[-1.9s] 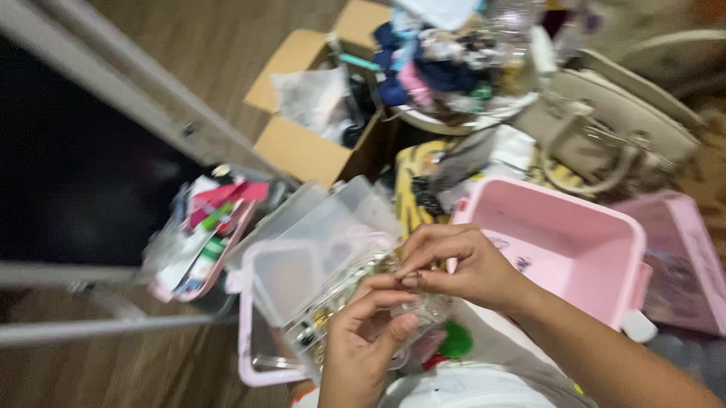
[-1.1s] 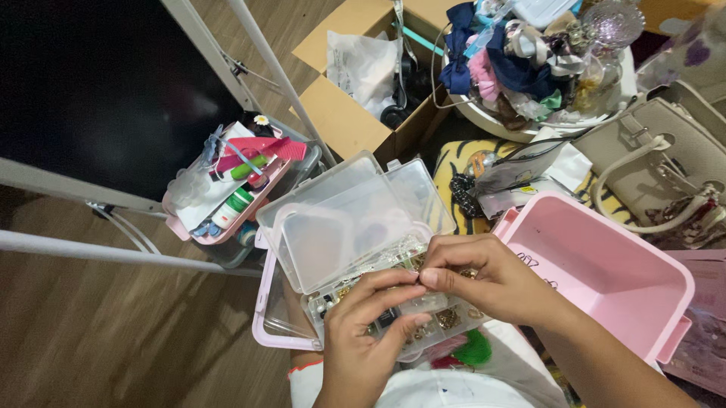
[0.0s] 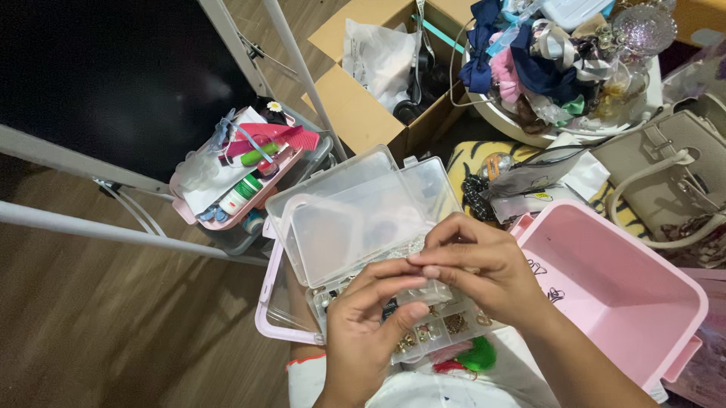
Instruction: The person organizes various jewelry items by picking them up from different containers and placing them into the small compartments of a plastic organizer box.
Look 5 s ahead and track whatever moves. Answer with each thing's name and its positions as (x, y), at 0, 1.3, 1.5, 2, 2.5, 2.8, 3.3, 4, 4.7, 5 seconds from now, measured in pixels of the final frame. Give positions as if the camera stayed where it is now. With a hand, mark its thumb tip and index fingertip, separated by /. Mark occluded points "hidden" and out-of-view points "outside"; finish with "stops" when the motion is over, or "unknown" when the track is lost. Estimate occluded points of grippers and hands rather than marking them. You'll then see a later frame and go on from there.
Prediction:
small clear plastic case: (424, 292) (361, 262) (367, 263) (412, 280) (400, 271) (391, 267) (374, 300) (384, 277) (402, 268) (400, 269)
thin black elastic band: hidden hidden hidden (435, 265) (414, 272) (401, 276) (378, 283) (388, 275) (404, 267) (400, 258)
left hand: (427, 311)/(424, 283) (344, 265)/(359, 263) (352, 267)/(366, 262) (407, 288)/(406, 274) (407, 288)/(395, 258) (372, 267)/(378, 256) (348, 284)/(354, 275) (376, 279)/(361, 253) (388, 280)/(389, 259) (389, 283)/(388, 262)
right hand: (432, 274)/(417, 258) (427, 307)/(423, 297) (444, 311)/(439, 310) (460, 277)/(438, 243) (424, 337)/(428, 321) (412, 341)/(416, 322) (438, 283)/(401, 254) (391, 288)/(378, 262) (407, 288)/(403, 253) (404, 273)/(407, 249)

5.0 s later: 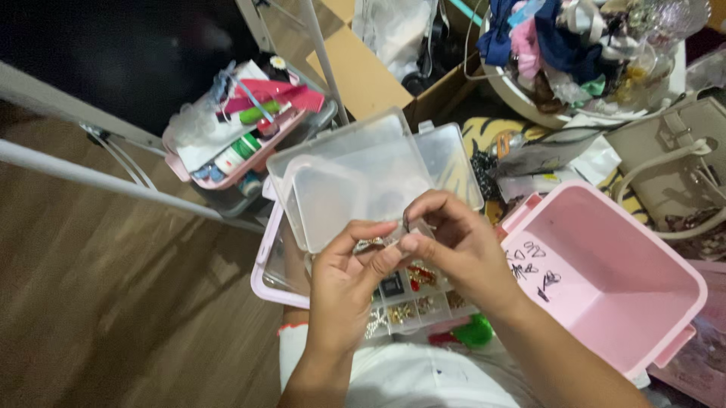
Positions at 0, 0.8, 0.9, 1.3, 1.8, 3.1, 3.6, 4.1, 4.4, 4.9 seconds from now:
clear compartment organizer box: (395, 241) (397, 229) (396, 230) (395, 230) (396, 231) (396, 233) (395, 231) (404, 230) (414, 234) (405, 240)
small clear plastic case: (406, 236) (395, 275) (396, 278) (395, 278) (399, 279) (401, 281) (396, 280) (403, 278) stops
thin black elastic band: (406, 224) hidden hidden hidden hidden (398, 282) (395, 280) (404, 285) hidden hidden
green and red feather earrings: (468, 332) (468, 332) (468, 332) (468, 332) (468, 332) (468, 332) (468, 332) (474, 331) (475, 333) (505, 336)
pink tassel earring: hidden hidden hidden hidden hidden hidden hidden (448, 322) (445, 324) (429, 298)
left hand: (394, 250)/(393, 229) (355, 239)/(357, 229) (353, 239)/(357, 230) (349, 236)/(353, 226) (349, 236)/(352, 226) (348, 235)/(352, 226) (349, 235)/(352, 226) (369, 247)/(370, 241) (411, 266)/(415, 257) (345, 250)/(349, 239)
right hand: (410, 241)/(414, 216) (402, 291)/(393, 271) (401, 290)/(390, 268) (398, 278)/(396, 264) (405, 288)/(403, 274) (400, 276)/(401, 263) (402, 304)/(387, 262) (488, 357)/(474, 340) (474, 345)/(460, 322) (471, 313)/(454, 300)

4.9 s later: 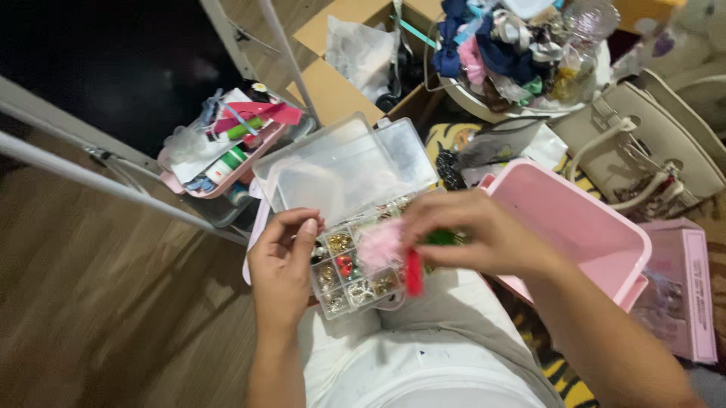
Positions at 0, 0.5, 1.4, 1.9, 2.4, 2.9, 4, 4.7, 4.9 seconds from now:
green and red feather earrings: (431, 244) (358, 219) (357, 215) (350, 206) (353, 205) (351, 217) (348, 225) (352, 222) (353, 221)
pink tassel earring: (382, 244) (347, 218) (343, 225) (336, 214) (334, 204) (343, 212) (339, 213) (354, 215) (342, 217)
left hand: (315, 224)/(318, 215) (345, 236)/(342, 218) (350, 236)/(348, 221) (342, 235)/(331, 207) (349, 237)/(346, 224) (356, 247)/(355, 231) (325, 238)/(319, 211) (352, 234)/(354, 225) (350, 234)/(347, 224)
right hand: (421, 258)/(406, 247) (362, 235)/(357, 221) (379, 226)/(362, 214) (375, 208)/(372, 197) (376, 246)/(357, 223) (375, 232)/(358, 213) (365, 248)/(356, 229) (372, 232)/(369, 223) (372, 240)/(359, 223)

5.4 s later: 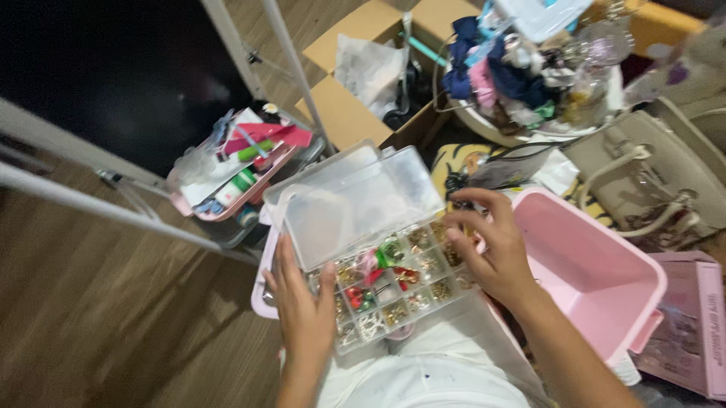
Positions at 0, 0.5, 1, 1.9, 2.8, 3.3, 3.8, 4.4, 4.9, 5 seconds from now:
clear compartment organizer box: (378, 244) (368, 235) stops
clear hinged plastic box: (338, 219) (356, 229) (353, 228) stops
green and red feather earrings: (380, 262) (380, 262) (380, 262) (380, 262) (325, 237) (328, 242) (330, 250) hidden hidden hidden
pink tassel earring: (366, 263) (366, 263) (366, 263) (366, 263) (302, 233) (312, 241) (321, 247) (324, 273) (338, 284) (334, 281)
left hand: (333, 266)/(289, 236) (308, 238)/(268, 213) (283, 249)/(278, 235) (347, 311)/(336, 301) (321, 251)/(317, 240) (333, 253)/(332, 248) (336, 255)/(336, 252) (343, 263)/(340, 257) (344, 262)/(338, 257) (340, 261)/(333, 256)
right hand: (451, 232)/(447, 219) (435, 223)/(436, 193) (446, 218)/(433, 231) (436, 230)/(435, 206) (365, 250)/(343, 234) (357, 251)/(346, 239) (377, 229)/(360, 207) (368, 261)/(346, 249) (357, 253)/(351, 246) (358, 251)/(351, 243)

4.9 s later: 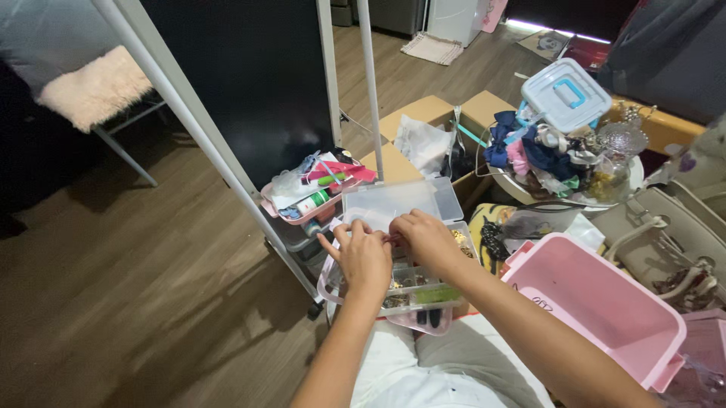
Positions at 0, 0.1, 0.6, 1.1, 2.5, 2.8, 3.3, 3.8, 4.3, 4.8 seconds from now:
green and red feather earrings: hidden hidden hidden hidden (402, 192) (404, 185) (406, 166) (410, 131) stops
pink tassel earring: (391, 239) (388, 237) (393, 231) (388, 236) (393, 233) (389, 231) (391, 213) (374, 188) (391, 176) (374, 191)
left hand: (388, 247)/(384, 242) (385, 246)/(379, 242) (391, 239)/(382, 242) (392, 242)/(387, 232) (395, 236)/(395, 227) (388, 234)/(382, 229) (389, 204)/(384, 199) (369, 179)/(368, 169) (373, 151)/(369, 137) (360, 161)/(365, 151)
right hand: (399, 241)/(396, 234) (400, 241)/(396, 233) (405, 242)/(393, 225) (397, 241)/(393, 234) (434, 219)/(423, 209) (407, 239)/(403, 221) (411, 201)/(408, 198) (429, 171)/(426, 166) (391, 173)/(379, 173) (400, 200)/(390, 187)

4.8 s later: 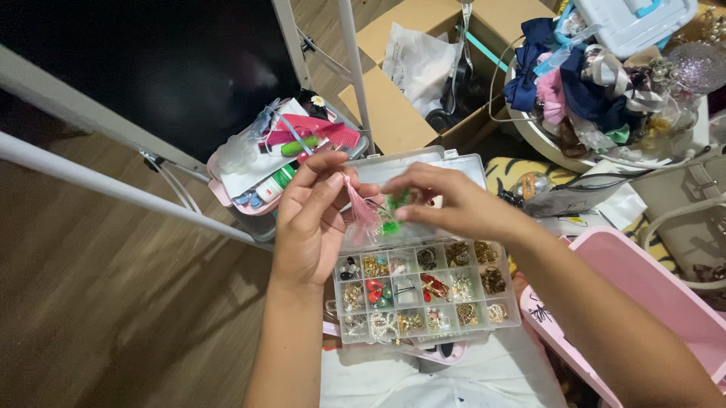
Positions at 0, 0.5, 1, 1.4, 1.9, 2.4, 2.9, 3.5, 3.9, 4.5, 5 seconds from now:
pink tassel earring: (362, 211) (365, 211) (354, 212) (365, 209) (389, 226) (405, 214) (409, 203) (406, 210) (397, 229) (400, 204) (396, 226)
left hand: (336, 179)/(343, 158) (342, 183)/(347, 165) (322, 193)/(324, 178) (333, 192)/(339, 167) (373, 192)/(382, 174) (389, 198)/(392, 195) (412, 205)/(409, 204) (401, 199)/(412, 201) (390, 202)/(410, 220) (400, 201)/(397, 207) (396, 223)/(390, 227)
right hand: (400, 218)/(385, 194) (384, 221)/(375, 204) (383, 222)/(373, 200) (385, 205)/(389, 188) (415, 201)/(415, 187) (432, 186)/(430, 171) (427, 189)/(433, 173) (415, 196)/(408, 186) (417, 179)/(420, 176) (407, 214)/(399, 187) (422, 216)/(417, 204)

